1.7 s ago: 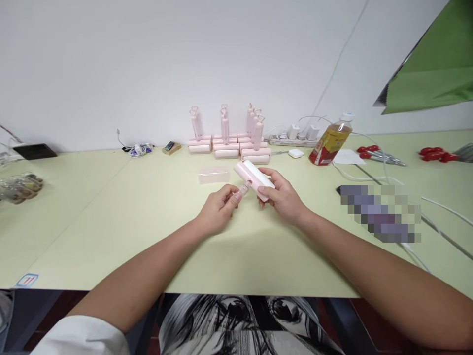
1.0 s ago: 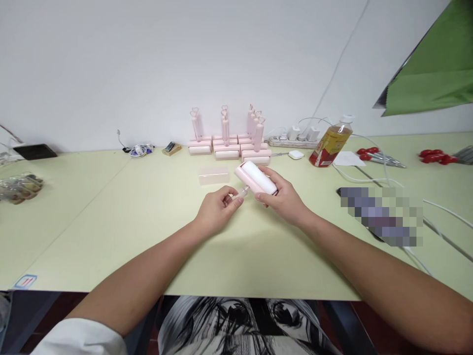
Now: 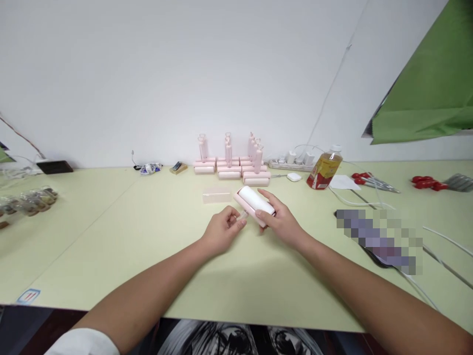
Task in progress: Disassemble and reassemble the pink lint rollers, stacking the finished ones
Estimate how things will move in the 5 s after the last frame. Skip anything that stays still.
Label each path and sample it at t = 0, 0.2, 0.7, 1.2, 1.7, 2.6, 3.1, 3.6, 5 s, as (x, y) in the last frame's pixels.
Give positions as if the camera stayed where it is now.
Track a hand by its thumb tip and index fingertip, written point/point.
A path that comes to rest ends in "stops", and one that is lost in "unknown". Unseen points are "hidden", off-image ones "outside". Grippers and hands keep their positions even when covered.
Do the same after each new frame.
pink lint roller: (253, 206) (249, 201) (257, 200) (246, 207) (238, 211) (246, 204) (239, 205) (230, 177) (230, 178)
clear roller cover: (217, 196) (217, 196) (217, 196) (220, 195) (229, 191) (243, 199) (240, 211) (229, 183) (229, 183)
pink lint roller: (205, 162) (205, 162) (205, 162) (205, 162) (205, 162) (205, 162) (205, 162) (205, 162) (198, 170)
pink lint roller head frame: (205, 167) (205, 167) (205, 167) (205, 167) (205, 167) (205, 167) (205, 167) (205, 167) (199, 177)
left hand: (244, 219)/(238, 221) (243, 215)/(237, 218) (257, 234)/(258, 215) (215, 204)/(213, 188) (224, 194)/(223, 197) (234, 206)/(230, 196) (236, 197)/(235, 198) (229, 161)/(228, 161) (200, 174)/(191, 178)
right hand: (255, 210)/(257, 190) (262, 203)/(258, 190) (247, 212)/(244, 223) (247, 211)/(247, 227) (241, 223)/(243, 232) (249, 208)/(248, 222) (245, 215)/(239, 228) (241, 226)/(234, 227) (238, 235)/(234, 235)

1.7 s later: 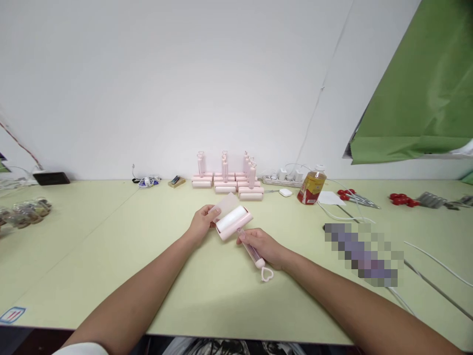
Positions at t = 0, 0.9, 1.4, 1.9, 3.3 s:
pink lint roller: (234, 225) (242, 218) (235, 219) (226, 192) (226, 193)
clear roller cover: (225, 205) (239, 212) (236, 225) (226, 197) (226, 198)
pink lint roller: (202, 177) (202, 177) (202, 177) (202, 177) (197, 184)
pink lint roller head frame: (202, 181) (202, 181) (202, 181) (202, 181) (197, 191)
left hand: (221, 208)/(220, 211) (230, 220)/(227, 209) (232, 210)/(231, 211) (226, 177)/(225, 176) (198, 188)/(189, 192)
right hand: (237, 236)/(239, 245) (244, 222)/(243, 236) (241, 228)/(234, 242) (237, 239)/(230, 240) (234, 249)/(230, 249)

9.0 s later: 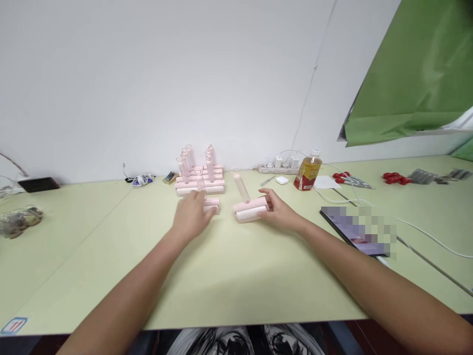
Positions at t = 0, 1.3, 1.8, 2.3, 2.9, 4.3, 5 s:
pink lint roller head frame: (250, 205) (230, 216) (251, 225) (244, 250) (237, 250) (243, 238) (243, 238)
clear roller cover: (251, 217) (246, 206) (246, 201) stops
white adhesive roll: (251, 213) (237, 222) (260, 220) (250, 240) (243, 238) (248, 220) (244, 215)
clear tube handle: (242, 190) (207, 199) (233, 231) (227, 271) (222, 272) (232, 260) (232, 260)
pink heart-shaped handle cap: (236, 176) (197, 190) (217, 237) (210, 298) (204, 303) (221, 289) (221, 289)
left hand: (213, 206)/(207, 195) (225, 207)/(221, 211) (220, 205)/(218, 205) (238, 231)/(233, 224) (236, 231)/(226, 225) (235, 222)/(232, 206) (232, 218)/(228, 209)
right hand: (256, 213)/(257, 192) (249, 214)/(247, 200) (253, 212)/(250, 212) (238, 236)/(236, 235) (234, 233)/(231, 230) (247, 216)/(243, 213) (256, 209)/(247, 203)

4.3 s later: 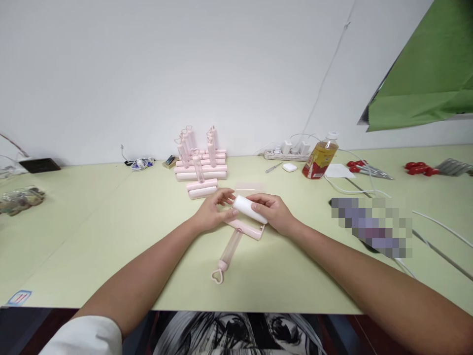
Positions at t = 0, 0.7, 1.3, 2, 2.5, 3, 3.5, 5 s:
white adhesive roll: (250, 209) (246, 204) (240, 201) (241, 204) (243, 203) (244, 204) (244, 203) (280, 186)
left hand: (237, 210)/(234, 194) (234, 206)/(230, 196) (229, 198)/(223, 196) (231, 202)/(224, 197) (233, 207)/(229, 196) (233, 206)/(228, 199) (232, 204)/(228, 198) (228, 194)/(229, 207)
right hand: (250, 205)/(245, 201) (259, 197)/(250, 191) (257, 203)/(251, 197) (257, 203)/(254, 198) (260, 210)/(252, 198) (262, 214)/(246, 199) (257, 204)/(246, 199) (266, 204)/(259, 205)

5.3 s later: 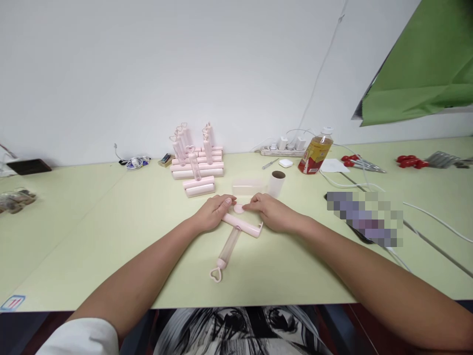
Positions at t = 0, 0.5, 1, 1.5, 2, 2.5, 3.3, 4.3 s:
pink lint roller head frame: (242, 224) (244, 229) (242, 228) (242, 227) (242, 227) (242, 227) (238, 207) (233, 219)
round pink end cap: (230, 201) (234, 201) (238, 201) (243, 201) stops
round pink end cap: (239, 208) (245, 199) (244, 200) (255, 201) stops
clear tube handle: (229, 246) (225, 250) (224, 249) (225, 251) (225, 251) (226, 250) (244, 233) (247, 217)
pink heart-shaped handle cap: (217, 273) (213, 277) (214, 276) (217, 279) (218, 279) (217, 279) (255, 261) hidden
left hand: (231, 199)/(238, 200) (242, 224)/(240, 221) (242, 227)/(235, 227) (242, 226)/(234, 227) (243, 226)/(235, 226) (242, 227)/(233, 226) (236, 209)/(229, 215) (242, 213)/(247, 216)
right hand: (257, 210)/(240, 208) (258, 205)/(243, 200) (253, 202)/(244, 198) (261, 195)/(251, 181) (253, 202)/(239, 196) (254, 206)/(237, 198) (270, 199)/(264, 202) (252, 224)/(248, 224)

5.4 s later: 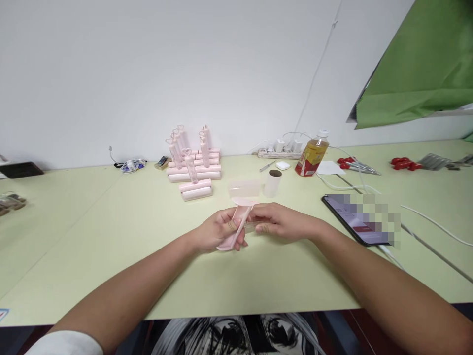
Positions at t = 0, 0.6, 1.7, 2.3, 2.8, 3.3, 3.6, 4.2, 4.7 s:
pink lint roller head frame: (235, 227) (236, 228) (253, 200) (254, 199) (247, 199) stops
clear tube handle: (250, 224) (251, 223) (238, 228) (237, 221) (240, 220) (239, 225) (236, 218) (238, 232) (226, 218)
pink heart-shaped handle cap: hidden hidden hidden hidden hidden hidden (255, 221) (252, 229) (284, 194)
left hand: (244, 221)/(248, 225) (245, 223)/(246, 229) (244, 195)/(244, 197) (242, 189)/(246, 191) (230, 220)/(230, 217) (232, 226)/(230, 225) (227, 215)/(226, 217) (247, 238)/(240, 236) (233, 224)/(234, 209)
right hand: (255, 231)/(247, 228) (255, 227)/(252, 227) (246, 232)/(247, 231) (245, 226)/(245, 226) (243, 234)/(242, 219) (248, 232)/(251, 220) (247, 227)/(249, 226) (239, 231)/(249, 244) (273, 199)/(290, 203)

